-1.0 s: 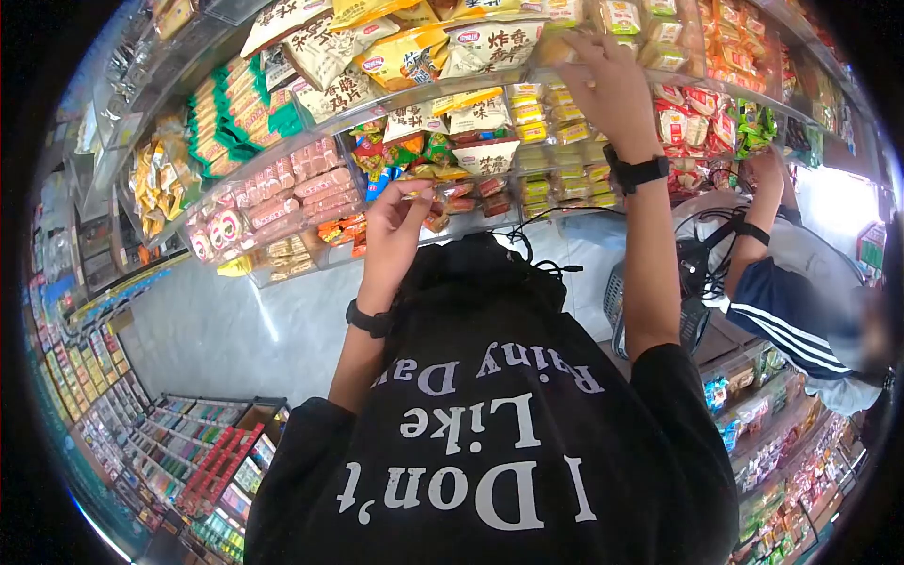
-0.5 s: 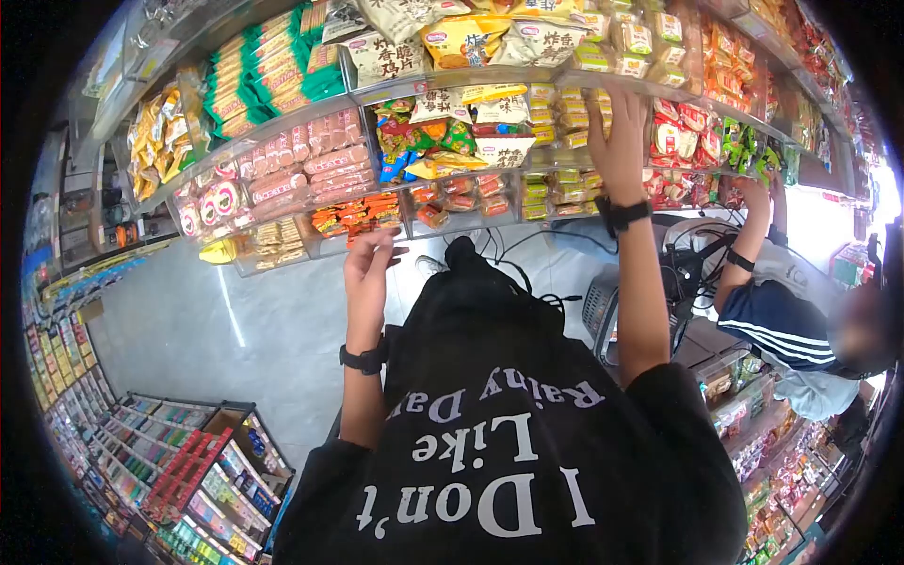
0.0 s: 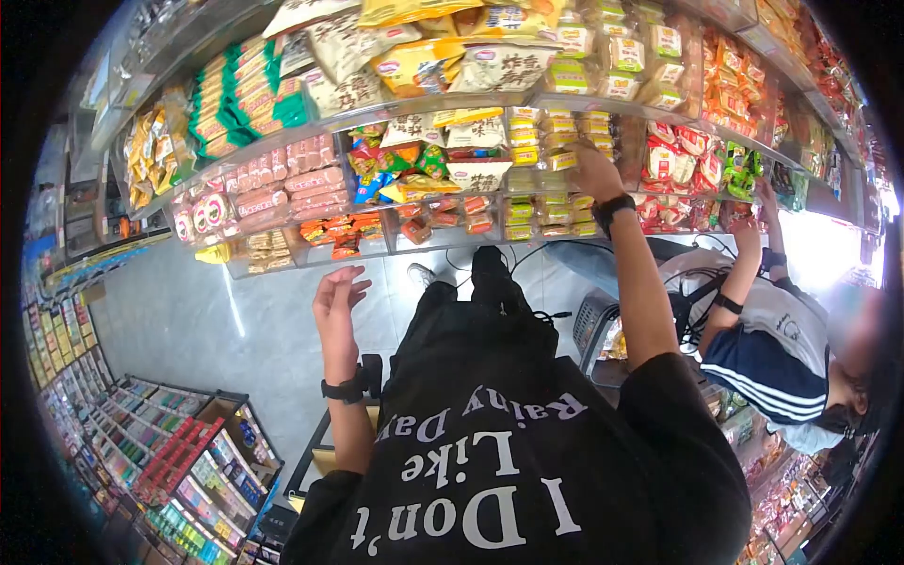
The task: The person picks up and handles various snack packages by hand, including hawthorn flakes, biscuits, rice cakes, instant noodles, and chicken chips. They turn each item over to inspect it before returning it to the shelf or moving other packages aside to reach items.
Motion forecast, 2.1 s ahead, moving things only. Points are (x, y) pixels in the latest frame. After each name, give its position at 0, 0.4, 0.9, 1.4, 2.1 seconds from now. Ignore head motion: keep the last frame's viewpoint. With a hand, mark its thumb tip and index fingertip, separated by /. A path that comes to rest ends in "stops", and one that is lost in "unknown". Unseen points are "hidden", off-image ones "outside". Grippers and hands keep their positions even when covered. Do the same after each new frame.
small clear-wrapped cake pack with yellow label: (564, 161) (562, 163) (541, 221) (510, 208) (573, 163)
left hand: (345, 273)/(354, 269) (419, 241)/(420, 234) (523, 226)/(513, 203) (488, 199)/(497, 212) (427, 173)/(414, 161)
right hand: (572, 168)/(568, 145) (572, 171)/(565, 153) (552, 225)/(548, 194) (533, 225)/(536, 197) (587, 171)/(581, 151)

